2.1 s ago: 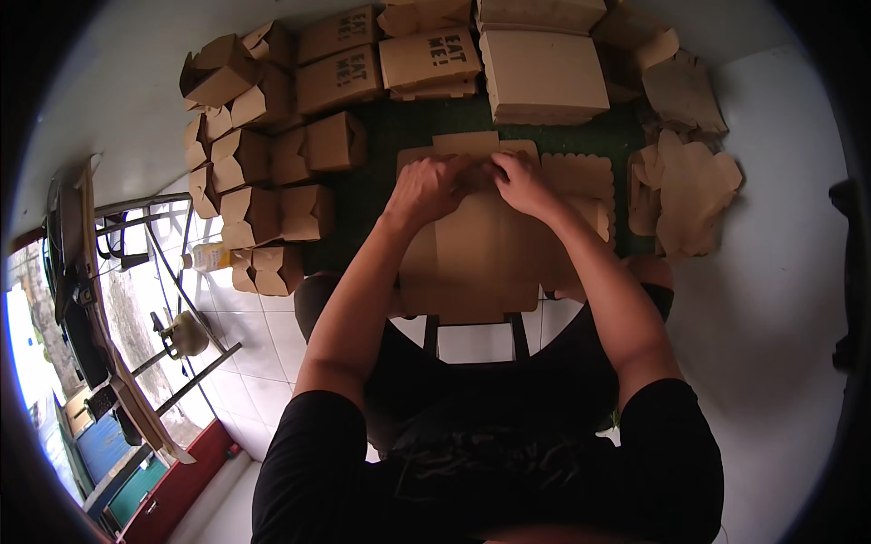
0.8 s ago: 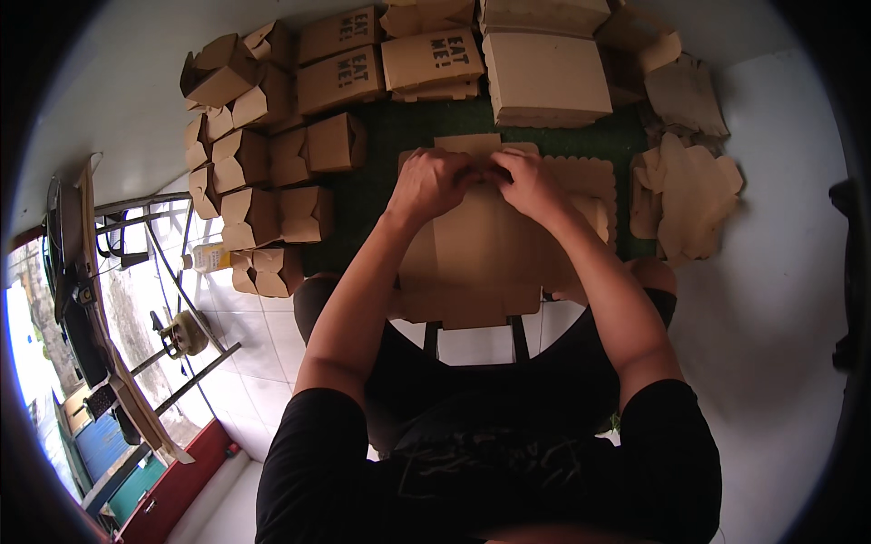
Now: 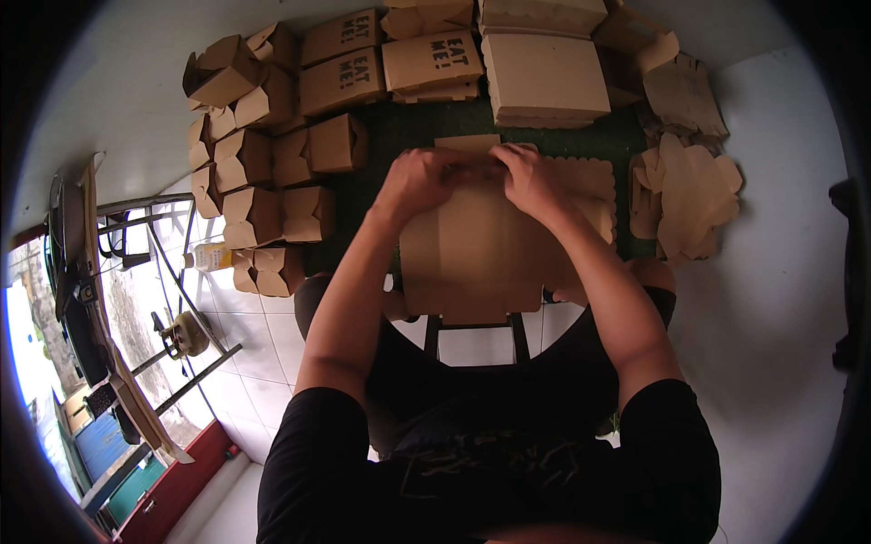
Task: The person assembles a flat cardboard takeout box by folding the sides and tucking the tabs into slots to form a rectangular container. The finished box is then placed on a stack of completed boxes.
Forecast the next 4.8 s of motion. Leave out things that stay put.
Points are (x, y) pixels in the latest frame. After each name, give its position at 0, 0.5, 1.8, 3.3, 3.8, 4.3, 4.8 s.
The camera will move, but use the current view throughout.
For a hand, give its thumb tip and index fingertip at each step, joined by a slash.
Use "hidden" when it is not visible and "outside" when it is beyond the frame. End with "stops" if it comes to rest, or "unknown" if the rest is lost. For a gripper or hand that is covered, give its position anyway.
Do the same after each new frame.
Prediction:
left hand: (464, 173)/(464, 165) (460, 164)/(458, 157) (462, 179)/(466, 150) (459, 168)/(454, 151) (442, 193)/(444, 148) (421, 169)/(423, 153) (434, 171)/(441, 157)
right hand: (502, 166)/(498, 156) (480, 172)/(483, 159) (478, 169)/(474, 163) (475, 172)/(476, 164) (497, 169)/(481, 152) (493, 172)/(479, 161) (501, 203)/(481, 178)

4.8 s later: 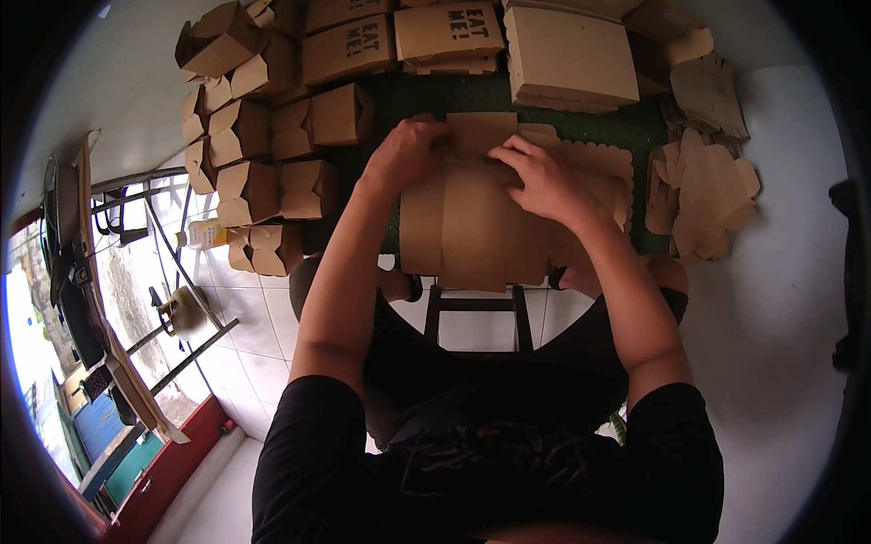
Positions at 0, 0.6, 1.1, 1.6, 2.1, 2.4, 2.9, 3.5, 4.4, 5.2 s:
brown cardboard box blank with scalloped edges: (509, 215) (511, 216) (511, 214) (512, 210) (511, 211) (510, 208) (513, 213) (549, 199) (564, 185) (577, 183)
left hand: (444, 148)/(452, 133) (459, 173)/(455, 149) (462, 178)/(476, 162) (479, 176)/(492, 155) (460, 156)/(471, 127) (454, 166)/(469, 132) (457, 180)/(480, 136) (462, 187)/(475, 143) (499, 165)/(485, 153) (508, 170)/(500, 158)
right hand: (514, 186)/(494, 158) (517, 184)/(499, 165) (506, 176)/(500, 162) (561, 162)/(572, 151) (535, 140)/(534, 136) (523, 130)/(523, 128) (505, 140)/(517, 139) (477, 189)/(478, 173) (505, 157)/(509, 147) (516, 145)/(521, 135)

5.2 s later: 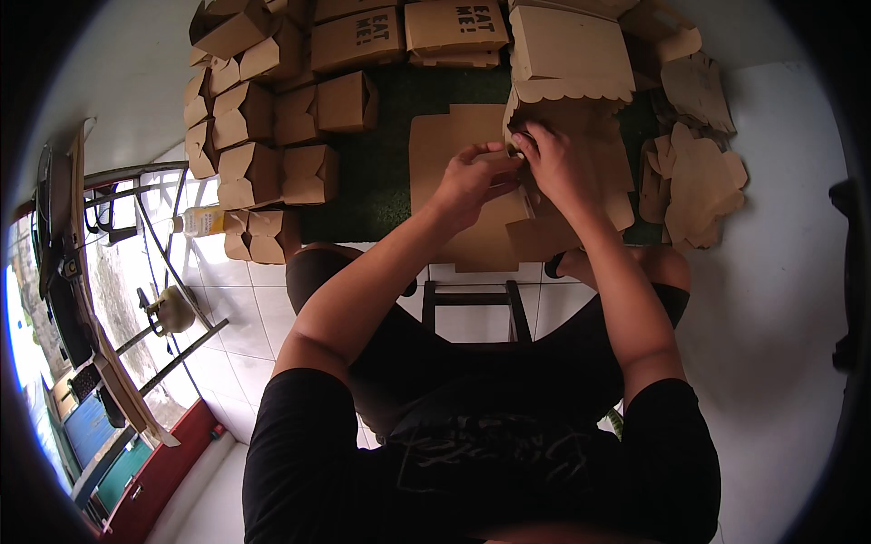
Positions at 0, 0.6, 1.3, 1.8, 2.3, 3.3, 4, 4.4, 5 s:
left hand: (509, 158)/(500, 148) (512, 158)/(496, 144) (517, 163)/(504, 156) (517, 163)/(498, 155) (517, 163)/(496, 155) (523, 168)/(502, 158) (516, 164)/(512, 164) stops
right hand: (517, 135)/(521, 126) (536, 162)/(542, 157) (533, 164)/(536, 156) (537, 166)/(542, 147) (544, 165)/(553, 148) (536, 164)/(536, 151) (534, 160)/(532, 154) stops

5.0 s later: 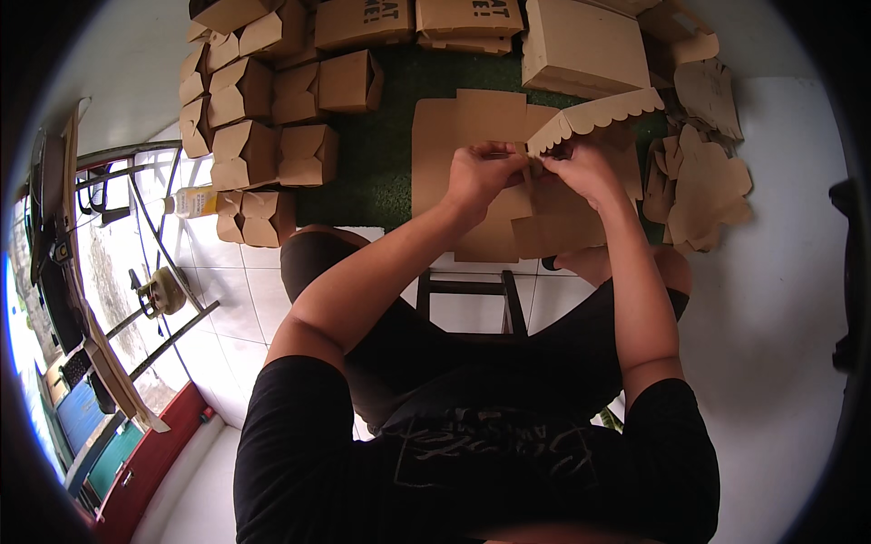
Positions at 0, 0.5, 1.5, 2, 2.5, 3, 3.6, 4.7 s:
left hand: (524, 156)/(517, 153) (532, 158)/(523, 154) (535, 166)/(521, 145) (536, 162)/(526, 141) (533, 155)/(529, 143) (532, 166)/(526, 145) (528, 171)/(519, 143) (520, 168)/(509, 124)
right hand: (539, 156)/(537, 149) (543, 156)/(544, 148) (542, 159)/(543, 146) (547, 158)/(548, 145) (543, 159)/(547, 142) (539, 162)/(545, 150) (521, 159)/(526, 141) (518, 153)/(524, 144)

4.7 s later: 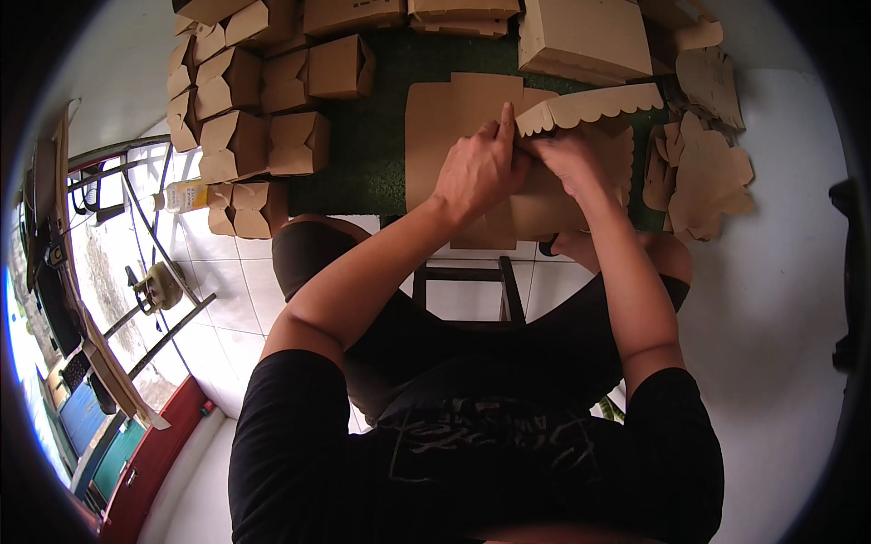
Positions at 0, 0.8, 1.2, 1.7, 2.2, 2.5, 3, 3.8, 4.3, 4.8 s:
left hand: (517, 153)/(505, 108) (507, 139)/(503, 101) (506, 141)/(502, 117) (509, 144)/(503, 127) (509, 144)/(500, 128) (510, 142)/(501, 126) (519, 155)/(508, 121) (521, 147)/(513, 122) (521, 145)/(519, 120) (513, 139)/(513, 113)

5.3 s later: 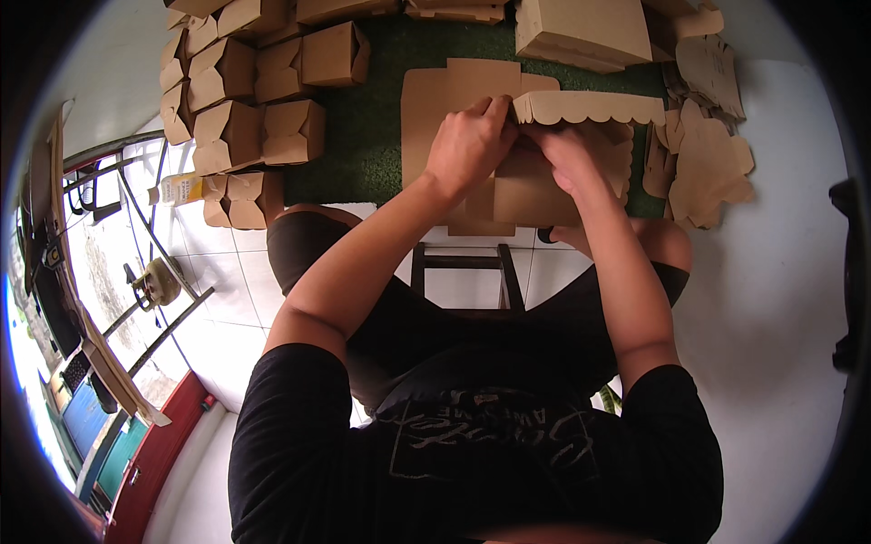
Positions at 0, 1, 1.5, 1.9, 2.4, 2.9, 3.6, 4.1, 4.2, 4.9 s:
left hand: (510, 127)/(505, 105) (507, 132)/(489, 130) (505, 132)/(488, 130) (501, 136)/(488, 135) (499, 141)/(486, 141) (498, 134)/(488, 130) (495, 131)/(492, 121) stops

